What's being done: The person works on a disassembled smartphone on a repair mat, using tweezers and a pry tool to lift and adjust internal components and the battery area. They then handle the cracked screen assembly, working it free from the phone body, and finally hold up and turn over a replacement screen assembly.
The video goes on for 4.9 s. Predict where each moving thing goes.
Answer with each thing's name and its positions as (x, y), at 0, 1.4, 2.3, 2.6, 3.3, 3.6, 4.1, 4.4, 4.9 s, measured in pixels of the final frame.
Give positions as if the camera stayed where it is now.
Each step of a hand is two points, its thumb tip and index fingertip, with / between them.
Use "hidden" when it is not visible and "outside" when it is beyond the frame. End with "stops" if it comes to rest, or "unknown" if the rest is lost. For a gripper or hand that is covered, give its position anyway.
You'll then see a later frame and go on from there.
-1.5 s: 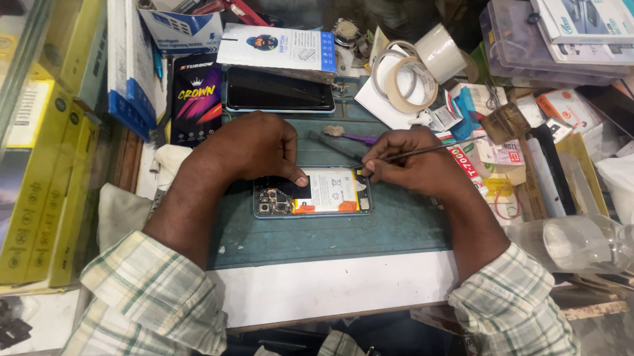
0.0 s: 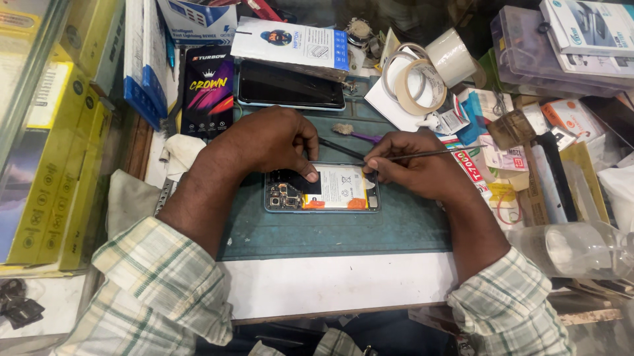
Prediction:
thin metal pry tool: (424, 154) (404, 189) (399, 199) (394, 203) (392, 204) (393, 205) (376, 213) (386, 210) (393, 207)
left hand: (310, 184)/(307, 164) (312, 183)/(318, 163) (303, 182)/(290, 161) stops
right hand: (375, 165)/(371, 164) (367, 217)/(360, 172) (351, 214)/(344, 205) (347, 216)/(340, 208) (343, 217)/(338, 210) (344, 218)/(337, 212) (338, 221)/(331, 213) (338, 219)/(331, 210) (340, 218)/(336, 211)

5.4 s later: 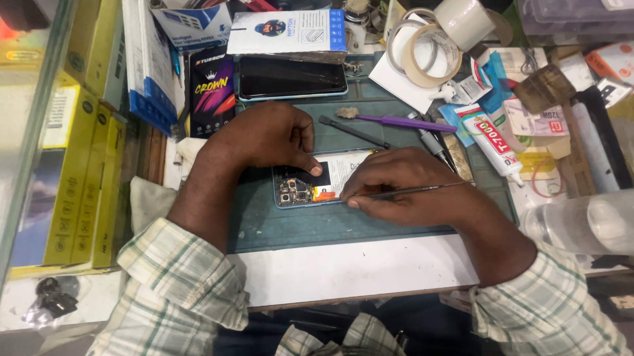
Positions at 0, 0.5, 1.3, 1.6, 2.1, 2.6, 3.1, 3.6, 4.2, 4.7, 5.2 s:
thin metal pry tool: (406, 191) hidden hidden hidden (458, 134) (422, 127) (422, 100) (408, 111) (409, 119) (408, 120) (417, 120)
left hand: (314, 178)/(301, 155) (311, 176)/(299, 152) (297, 181)/(287, 158) (305, 180)/(296, 154) (314, 174)/(301, 150) (359, 201)/(342, 144) (354, 194)/(339, 148) stops
right hand: (358, 208)/(351, 199) (426, 149)/(403, 136) (458, 165)/(424, 139) unknown

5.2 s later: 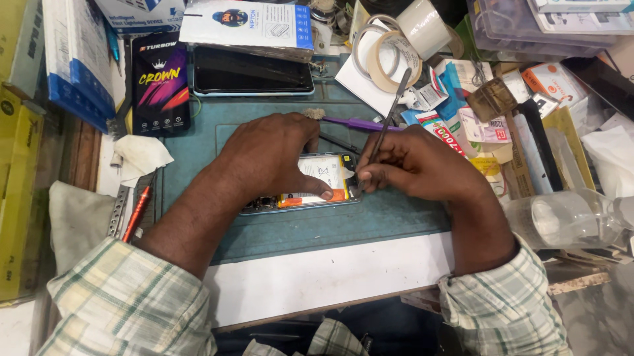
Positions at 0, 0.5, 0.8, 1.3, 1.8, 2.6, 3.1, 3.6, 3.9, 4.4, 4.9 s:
thin metal pry tool: (384, 129) (381, 130) (379, 120) (381, 118) (383, 117) (384, 126) (398, 108) (406, 120) (409, 147) (392, 156) (386, 169)
right hand: (363, 175)/(360, 173) (362, 175)/(361, 175) (360, 176)/(358, 174) (360, 174)/(359, 173) (360, 172)/(360, 171) (361, 172)/(361, 172) (372, 154)/(372, 157) (390, 136)/(392, 147) (387, 147)/(406, 169) (398, 156)/(417, 168) (421, 152)/(435, 149)

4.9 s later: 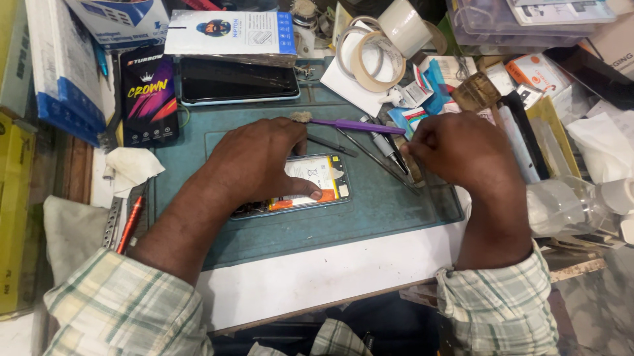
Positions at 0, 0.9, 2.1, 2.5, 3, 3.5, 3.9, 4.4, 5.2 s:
perforated steel tweezers: (112, 224) (112, 224) (7, 146) (362, 122) (374, 145) (370, 149) (368, 156) (370, 158) (377, 170)
left hand: (313, 200)/(295, 153) (314, 190)/(302, 135) (311, 185)/(301, 130) (316, 198)/(297, 148) stops
right hand: (408, 148)/(422, 145) (348, 149)/(359, 137) (51, 176)/(9, 151) (352, 132)/(343, 121) (372, 158)/(361, 155) (364, 171)/(355, 171) (366, 175)/(357, 175) (364, 179)/(359, 179) (370, 195)/(361, 192)

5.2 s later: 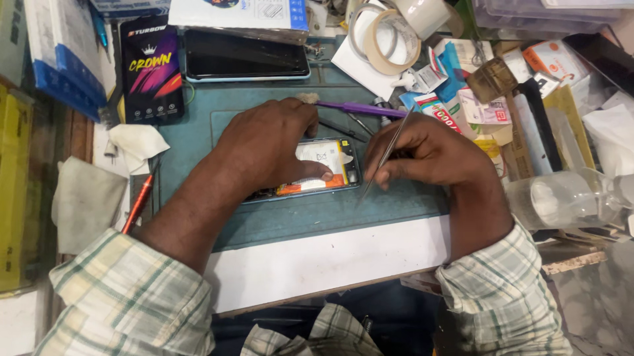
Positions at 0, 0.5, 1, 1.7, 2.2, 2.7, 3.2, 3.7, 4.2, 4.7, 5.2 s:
perforated steel tweezers: (386, 154) (377, 175) (370, 190) (392, 123) (387, 120) (376, 129) (372, 136) (352, 143) (349, 142) (324, 148) (336, 141)
opened smartphone with exposed battery: (302, 170) (302, 170) (302, 170) (302, 170) (302, 170) (302, 170) (302, 170) (302, 170) (302, 170) (303, 164) (328, 160)
left hand: (322, 180)/(307, 132) (322, 182)/(306, 132) (324, 183)/(306, 133) (323, 184)/(306, 133) (323, 187)/(309, 128) (324, 187)/(309, 127) (324, 186)/(306, 132) (323, 181)/(308, 133) (230, 160)/(222, 137) (234, 165)/(239, 137) (257, 167)/(260, 138)
right hand: (379, 180)/(371, 176) (372, 208)/(357, 197) (368, 213)/(352, 204) (381, 138)/(378, 138) (372, 142)/(371, 135) (365, 152)/(363, 147) (358, 164)/(352, 154) (343, 168)/(336, 158) (341, 178)/(332, 165) (326, 182)/(326, 168) (344, 174)/(338, 159)

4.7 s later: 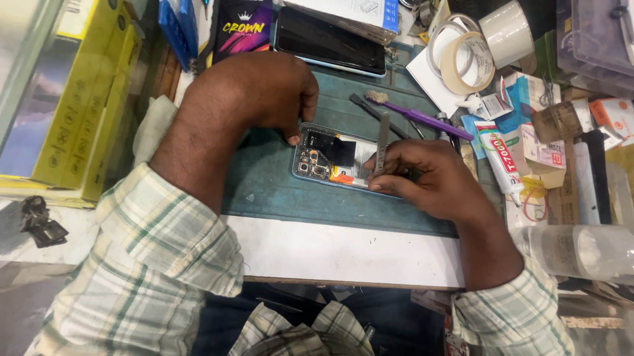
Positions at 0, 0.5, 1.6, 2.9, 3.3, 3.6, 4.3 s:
perforated steel tweezers: (381, 150) (394, 146) (401, 148) (371, 154) (389, 167) (387, 147) (389, 150)
opened smartphone with exposed battery: (351, 161) (377, 164) stops
left hand: (292, 145)/(302, 121) (312, 153)/(321, 127) (315, 167)/(324, 128) (317, 164)/(326, 128) (319, 145)/(323, 135) stops
right hand: (375, 183)/(379, 170) (393, 180)/(390, 164) (390, 182)/(388, 169) (342, 178)/(341, 171) (348, 187)/(358, 173) (350, 165)/(357, 152) (352, 158)/(357, 147)

